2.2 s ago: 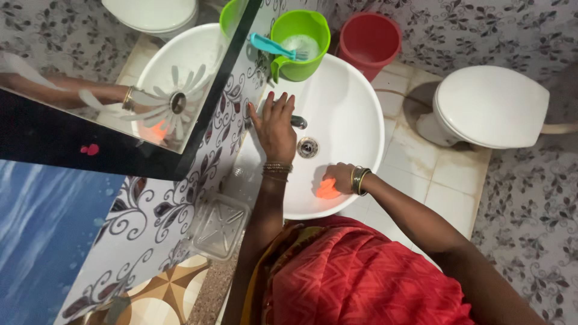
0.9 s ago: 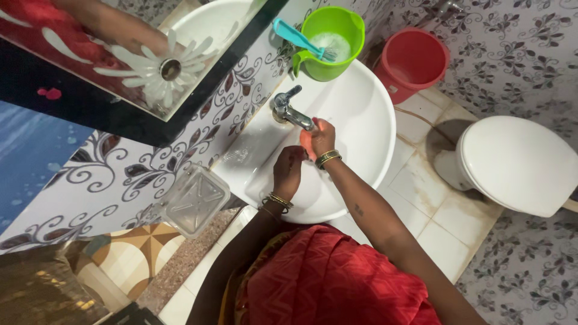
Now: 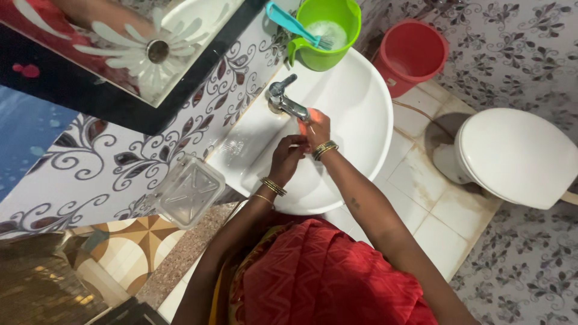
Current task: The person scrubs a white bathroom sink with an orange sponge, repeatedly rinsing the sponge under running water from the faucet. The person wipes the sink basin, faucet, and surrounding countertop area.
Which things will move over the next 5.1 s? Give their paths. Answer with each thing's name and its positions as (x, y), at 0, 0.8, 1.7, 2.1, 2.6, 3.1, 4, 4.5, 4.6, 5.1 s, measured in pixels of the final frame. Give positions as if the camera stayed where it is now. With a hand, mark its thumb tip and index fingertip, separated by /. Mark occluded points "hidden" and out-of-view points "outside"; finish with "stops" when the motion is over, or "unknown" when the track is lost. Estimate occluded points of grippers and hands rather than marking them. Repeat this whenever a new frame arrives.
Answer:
orange cleaning cloth: (307, 122) (316, 119) (312, 133) (312, 140) (330, 133) (319, 142) (334, 110) (340, 108) (344, 107) (370, 61)
left hand: (303, 147)/(302, 138) (309, 112)/(318, 110) (319, 141)/(303, 123) (313, 100)/(293, 70) (303, 127)/(299, 109) (308, 143)/(311, 132) (317, 175)/(318, 170) (330, 193)/(332, 190) (326, 191)/(328, 188) (289, 174)/(289, 173)
right hand: (303, 115)/(301, 114) (315, 122)/(317, 112) (308, 118)/(298, 116) (309, 111)/(301, 112) (342, 101)/(335, 114) (312, 138)/(311, 130) (340, 87)/(333, 114) (345, 92)/(340, 112) (342, 90)/(339, 109) (371, 27)/(371, 51)

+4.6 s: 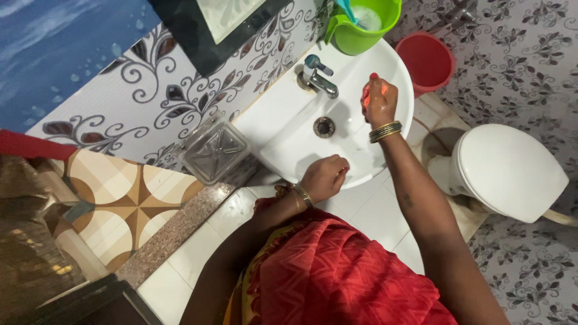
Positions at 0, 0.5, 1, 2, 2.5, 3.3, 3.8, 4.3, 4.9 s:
orange cleaning cloth: (370, 94) (403, 51) (379, 76) (298, 131) (354, 77) (283, 166) (292, 137) (345, 178) (308, 165)
left hand: (343, 172)/(345, 169) (308, 152)/(309, 151) (307, 142)/(308, 137) (310, 150)/(311, 144) (308, 151)/(311, 149) (297, 156)/(298, 143) (293, 154)/(297, 145) (287, 147)/(291, 145) (293, 144)/(296, 145)
right hand: (371, 77)/(365, 96) (412, 18)/(405, 43) (367, 84)/(382, 57) (299, 138)/(306, 120) (349, 80)/(362, 66) (280, 169)/(275, 163) (293, 141)/(291, 139) (356, 177)/(339, 174) (314, 175)/(302, 165)

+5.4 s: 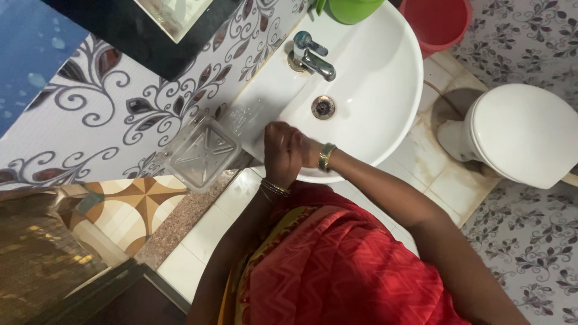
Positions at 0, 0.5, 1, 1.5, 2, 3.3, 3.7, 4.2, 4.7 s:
orange cleaning cloth: (332, 154) (354, 157) (374, 27) (342, 81) (382, 119) (373, 71) (374, 105) (371, 114) (390, 118)
left hand: (297, 133)/(295, 132) (313, 139)/(307, 132) (311, 133)/(310, 133) stops
right hand: (293, 157)/(290, 155) (354, 156)/(349, 156) (375, 37)/(384, 9) (347, 73)/(345, 60) (387, 122)/(389, 117) (381, 93)/(378, 68) (355, 126)/(342, 113) (374, 126)/(368, 106) (395, 131)/(389, 115)

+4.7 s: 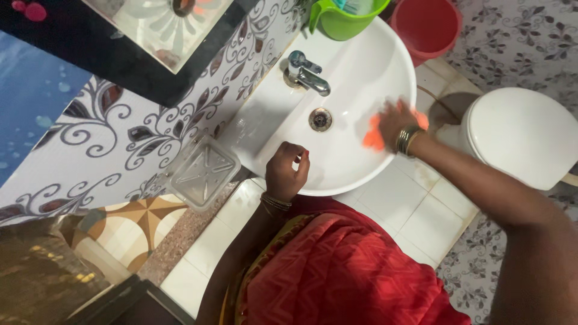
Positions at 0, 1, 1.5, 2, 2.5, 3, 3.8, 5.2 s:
orange cleaning cloth: (384, 129) (315, 120) (289, 122) (321, 98) (322, 90) (340, 159) (374, 76) (284, 156)
left hand: (306, 153)/(304, 151) (286, 158)/(286, 151) (286, 163)/(287, 152) (293, 158)/(292, 153) (298, 159)/(297, 155) (294, 158)/(294, 156) (298, 157)/(298, 156) (290, 165)/(290, 155)
right hand: (389, 141)/(383, 125) (311, 106)/(299, 115) (288, 110)/(283, 111) (324, 82)/(324, 84) (325, 82)/(319, 84) (333, 149)/(334, 143) (357, 110)/(357, 101) (278, 149)/(277, 147)

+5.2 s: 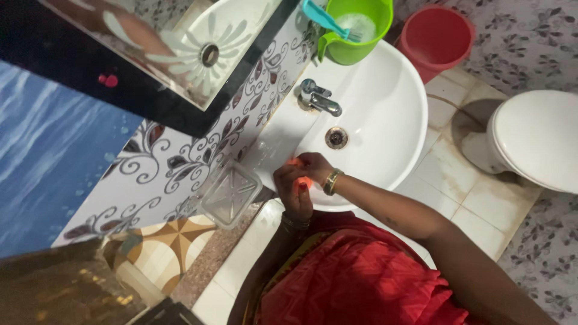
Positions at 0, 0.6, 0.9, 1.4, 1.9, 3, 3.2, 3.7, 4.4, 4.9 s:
orange cleaning cloth: (301, 173) (298, 113) (267, 147) (311, 123) (330, 118) (316, 70) (318, 68) (379, 85) (341, 102) (351, 89)
left hand: (305, 183)/(304, 173) (329, 189)/(327, 184) (332, 198)/(323, 181) (329, 188)/(324, 178) (326, 185)/(322, 178) (324, 184)/(322, 182) (323, 185)/(322, 184) (324, 184)/(323, 183) (328, 180)/(327, 180) (331, 183)/(330, 184)
right hand: (295, 167)/(294, 165) (294, 127)/(296, 106) (269, 173)/(260, 158) (325, 139)/(308, 127) (345, 131)/(329, 119) (321, 91)/(310, 77) (329, 97)/(313, 80) (384, 99)/(377, 77) (322, 113)/(342, 96) (341, 102)/(357, 79)

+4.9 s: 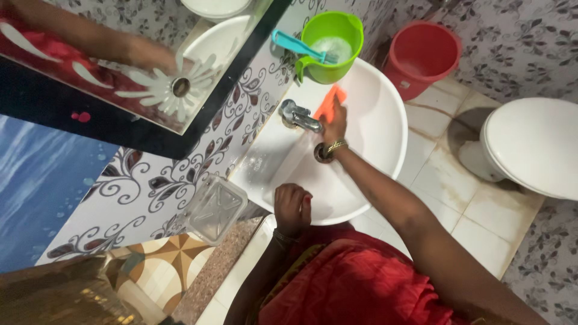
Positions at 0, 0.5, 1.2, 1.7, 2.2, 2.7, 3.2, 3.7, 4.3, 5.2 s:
orange cleaning cloth: (331, 104) (267, 200) (333, 106) (324, 202) (360, 81) (319, 197) (345, 104) (316, 208) (297, 191) (293, 183)
left hand: (308, 195)/(307, 195) (315, 207)/(310, 197) (321, 203)/(312, 198) (312, 200)/(308, 196) (299, 189)/(296, 188) (298, 194)/(296, 188) (298, 194)/(298, 190) (296, 194)/(296, 190) (290, 189)/(291, 187) (284, 189)/(287, 188)
right hand: (322, 117)/(335, 95) (277, 200)/(278, 188) (330, 102)/(337, 94) (332, 204)/(308, 200) (366, 105)/(358, 85) (319, 211)/(307, 199) (338, 118)/(337, 103) (326, 211)/(307, 208) (290, 213)/(284, 210) (297, 206)/(284, 189)

